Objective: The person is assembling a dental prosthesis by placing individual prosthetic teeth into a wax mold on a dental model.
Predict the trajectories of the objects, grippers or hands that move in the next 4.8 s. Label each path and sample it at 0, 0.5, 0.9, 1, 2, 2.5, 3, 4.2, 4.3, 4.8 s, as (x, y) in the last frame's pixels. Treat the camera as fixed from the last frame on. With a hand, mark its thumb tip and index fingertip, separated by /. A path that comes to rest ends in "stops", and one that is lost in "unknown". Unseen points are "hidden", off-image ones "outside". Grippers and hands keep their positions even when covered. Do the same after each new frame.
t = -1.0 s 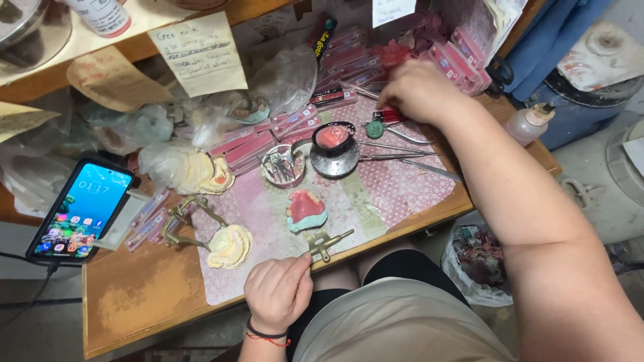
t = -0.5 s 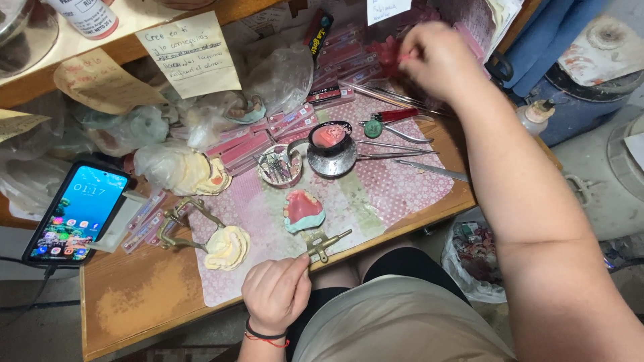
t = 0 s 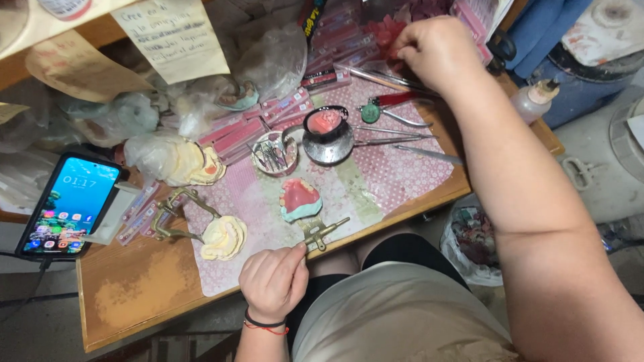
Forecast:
left hand: (298, 259)/(304, 247) (299, 257)/(305, 245) (294, 251)/(302, 241) (297, 249)/(306, 238) (330, 199)/(332, 194) (330, 198)/(334, 198) (332, 196)/(335, 198) (232, 185)/(230, 188) (228, 188)/(232, 192) (227, 161)/(230, 174)
right hand: (401, 51)/(395, 50) (424, 163)/(416, 153) (391, 167)/(388, 162) (377, 178)/(374, 168) (339, 195)/(353, 186) (340, 195)/(356, 187) (342, 195)/(357, 189) (344, 191)/(338, 183) stops

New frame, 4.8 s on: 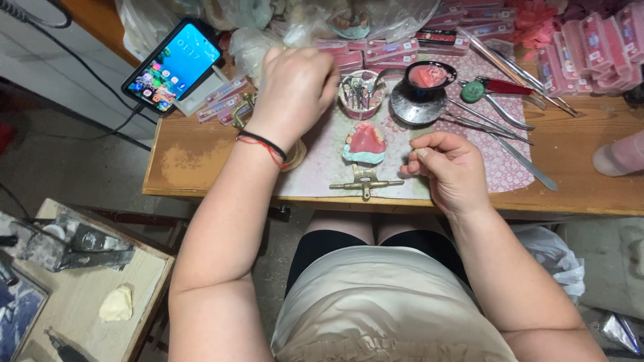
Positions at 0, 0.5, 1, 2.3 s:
left hand: (326, 74)/(322, 88) (422, 63)/(422, 58) (361, 64)/(346, 57) (312, 113)/(308, 111)

